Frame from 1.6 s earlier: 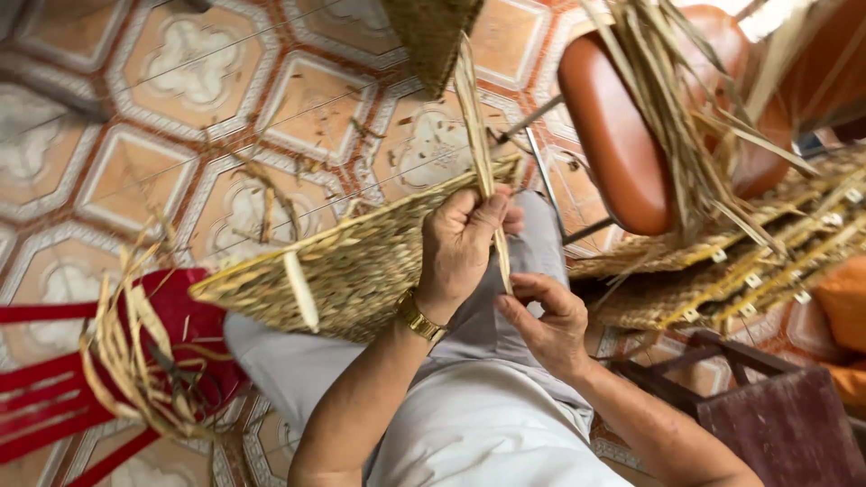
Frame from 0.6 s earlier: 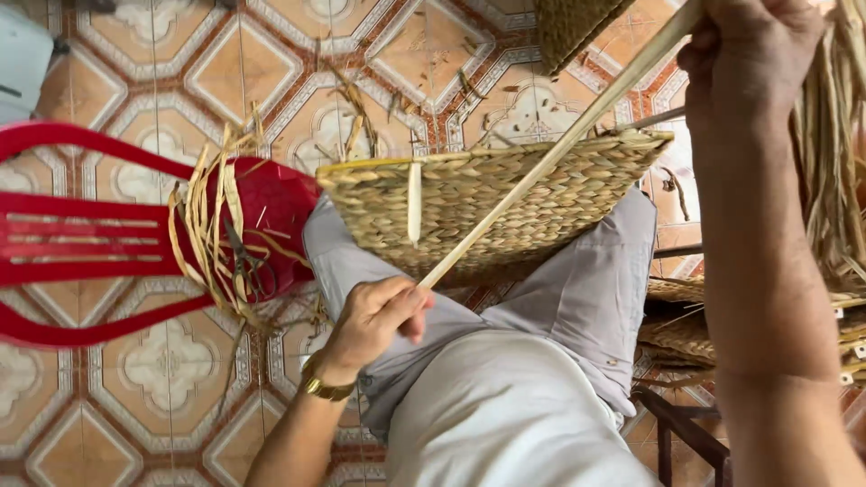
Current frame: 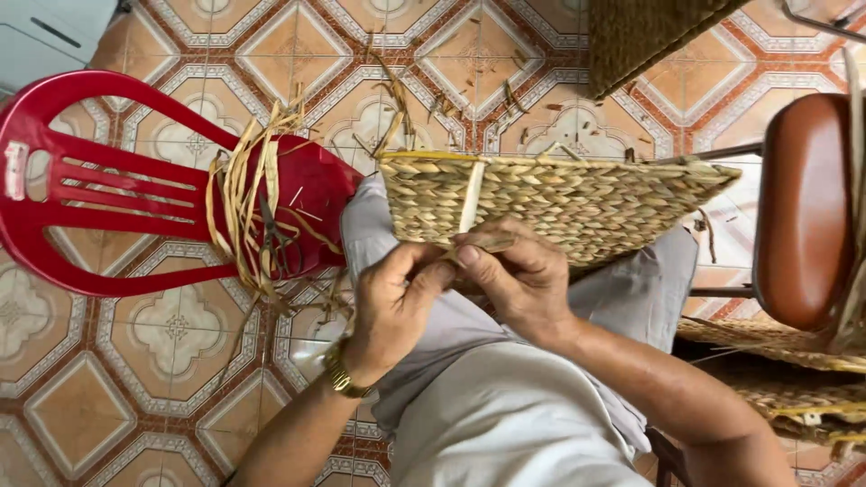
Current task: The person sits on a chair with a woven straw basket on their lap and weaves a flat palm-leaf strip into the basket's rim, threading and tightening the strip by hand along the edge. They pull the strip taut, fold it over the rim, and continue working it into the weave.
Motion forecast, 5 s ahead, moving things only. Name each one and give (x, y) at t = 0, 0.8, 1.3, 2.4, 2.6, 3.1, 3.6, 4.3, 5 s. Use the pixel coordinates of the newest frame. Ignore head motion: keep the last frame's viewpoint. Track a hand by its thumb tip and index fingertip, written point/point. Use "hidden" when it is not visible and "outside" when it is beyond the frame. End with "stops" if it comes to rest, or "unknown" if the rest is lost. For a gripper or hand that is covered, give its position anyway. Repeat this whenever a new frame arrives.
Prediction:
flat woven straw basket panel: (541, 206) (554, 213) (554, 220) (553, 218) (549, 223) (550, 225) (554, 228) (556, 227) (562, 226)
long flat palm-leaf strip: (467, 245) (283, 177) (363, 225) (448, 230) (334, 237) (301, 263) (312, 214) (325, 175) (417, 189)
left hand: (447, 266)/(450, 256) (451, 169)/(430, 171) (484, 223)/(500, 202) (510, 266)/(502, 229) (474, 205)/(470, 164) (462, 205)/(483, 170) (468, 192)/(486, 167) (487, 171)/(482, 163) (497, 194)/(491, 201)
right hand: (465, 257)/(462, 246) (532, 156)/(533, 151) (518, 166)/(521, 156) (508, 167)/(508, 150) (503, 171)/(507, 149) (506, 173)/(500, 155) (498, 182)/(495, 161) (496, 182)/(491, 163) (505, 170)/(506, 151)

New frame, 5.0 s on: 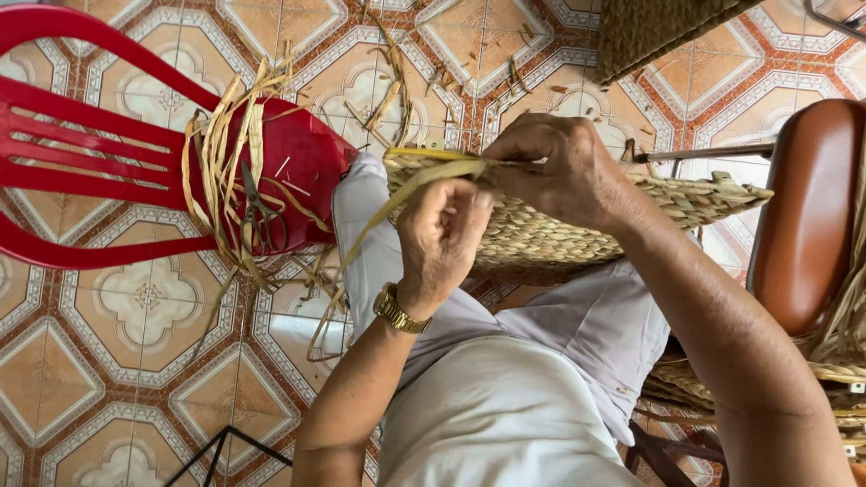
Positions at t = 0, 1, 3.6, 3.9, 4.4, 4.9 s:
long flat palm-leaf strip: (399, 196) (317, 188) (540, 52) (525, 57) (519, 63) (520, 65)
left hand: (482, 201)/(476, 208) (431, 165)/(415, 154) outside outside/(472, 11) (493, 27)/(480, 46) (497, 49)/(480, 66)
right hand: (490, 177)/(490, 156) (479, 168)/(486, 152) (483, 178)/(485, 165) (473, 185)/(477, 167) stops

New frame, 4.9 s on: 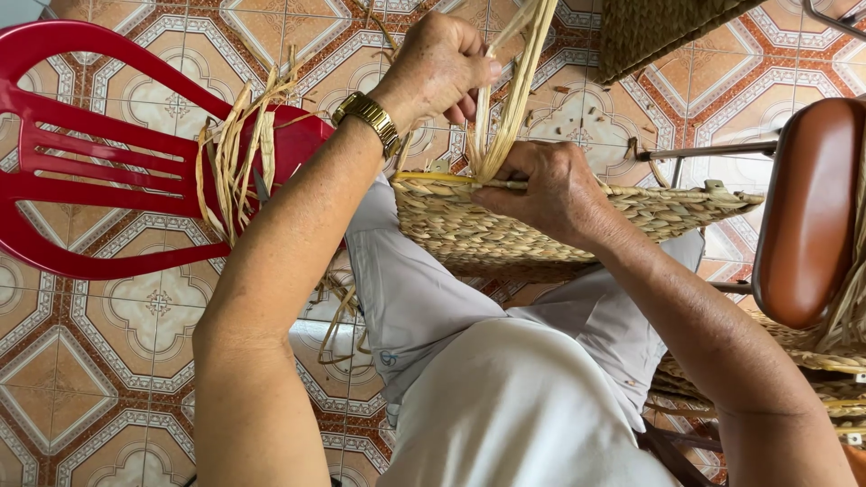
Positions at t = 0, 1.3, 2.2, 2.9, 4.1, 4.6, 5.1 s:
long flat palm-leaf strip: (521, 81) (418, 334) (399, 317) (378, 288) (492, 83) (529, 95) (550, 71)
left hand: (498, 64)/(482, 81) (389, 271)/(387, 258) (462, 213)/(458, 199) (464, 161)/(456, 157) outside/(504, 15) unknown
right hand: (479, 199)/(490, 177) (488, 176)/(499, 178) (498, 203)/(501, 157) (525, 215)/(544, 180) (482, 185)/(491, 173) (484, 183)/(489, 170) (483, 187)/(483, 170)

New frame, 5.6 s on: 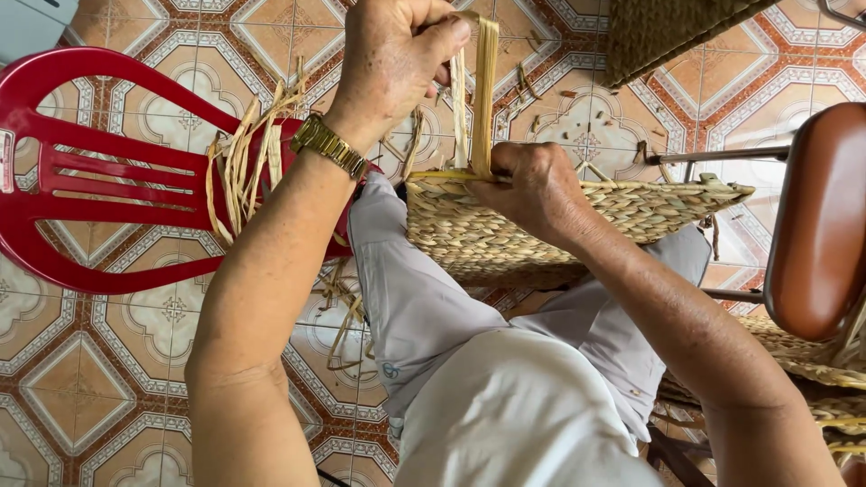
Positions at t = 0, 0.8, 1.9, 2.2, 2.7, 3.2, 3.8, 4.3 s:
long flat palm-leaf strip: (484, 74) (493, 83) (501, 92) (515, 101) (502, 94) (487, 137) (410, 330) (265, 239)
left hand: (464, 24)/(467, 32) (481, 44)/(478, 52) (494, 60)/(486, 74) (494, 67)/(482, 71) (453, 154)/(447, 137) (467, 238)/(465, 236) (446, 238)/(446, 207) (425, 232)/(438, 229)
right hand: (476, 187)/(485, 175) (474, 190)/(489, 178) (471, 188)/(477, 169) (475, 186)/(491, 163) (478, 195)/(480, 182) (484, 185)/(483, 184) (478, 209)/(493, 170) (486, 210)/(494, 187)

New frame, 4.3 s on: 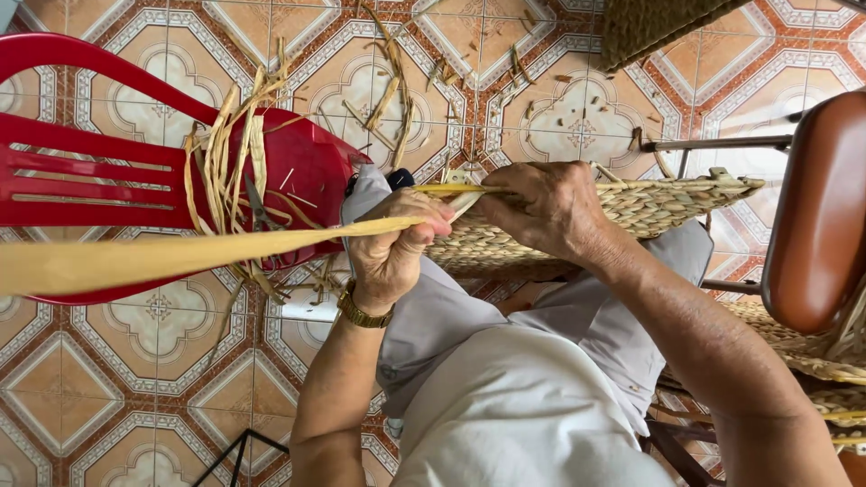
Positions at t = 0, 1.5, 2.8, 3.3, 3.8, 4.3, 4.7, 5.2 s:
flat woven straw basket panel: (541, 250) (544, 246) (526, 237) (532, 237) (537, 238) (542, 233) (551, 237) (546, 243)
long flat palm-leaf strip: (257, 245) (526, 97) (537, 92) (533, 87) (525, 115) (509, 116) (482, 119) (475, 99)
left hand: (427, 234)/(440, 228) outside/(486, 1) (512, 31)/(504, 39) (479, 187)/(422, 126) (464, 176)/(428, 142) (483, 198)/(460, 185) (473, 195)/(458, 188) (461, 208)/(454, 212)
right hand: (488, 206)/(496, 181) (478, 189)/(486, 170) (488, 187)/(482, 162) (484, 186)/(483, 159) (478, 192)/(480, 159) (488, 193)/(484, 177) (483, 187)/(478, 173) (479, 176)/(477, 172)

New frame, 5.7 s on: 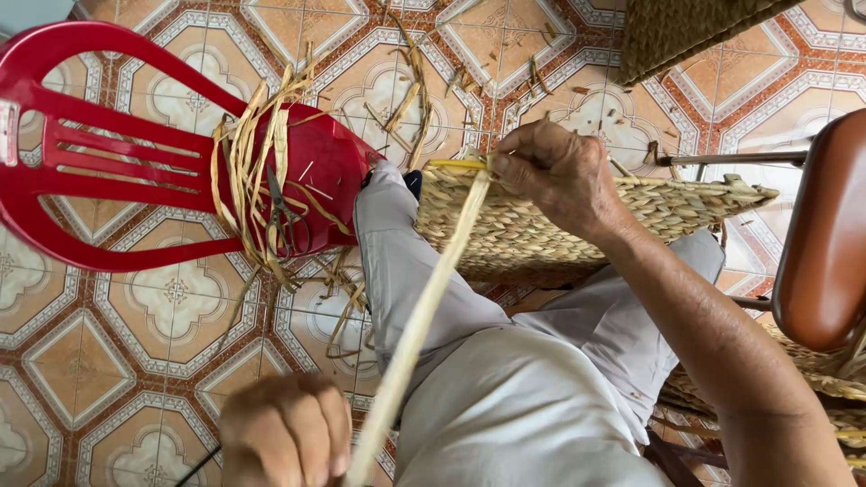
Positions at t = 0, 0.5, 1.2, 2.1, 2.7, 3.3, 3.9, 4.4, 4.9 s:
flat woven straw basket panel: (558, 230) (564, 237) (586, 225) (573, 224) (580, 213) (595, 201) (596, 198) (600, 194) (597, 191)
long flat palm-leaf strip: (419, 325) (502, 328) (334, 208) (429, 63) (427, 74) (431, 84) (497, 82) (506, 96) (537, 99)
left hand: (285, 445)/(305, 452) (510, 257)/(508, 242) (440, 258)/(451, 250) (482, 141)/(474, 144) (456, 169)/(452, 177) (459, 170)/(454, 183) (442, 185)/(418, 187) (450, 184)/(443, 192) (448, 186)/(434, 192)
right hand: (502, 165)/(507, 154) (507, 189)/(507, 161) (500, 188)/(501, 179) (493, 181)/(499, 168) (483, 198)/(495, 188) (485, 210)/(495, 188) (487, 209)/(500, 189) (496, 221)/(494, 195) (477, 200)/(485, 172)

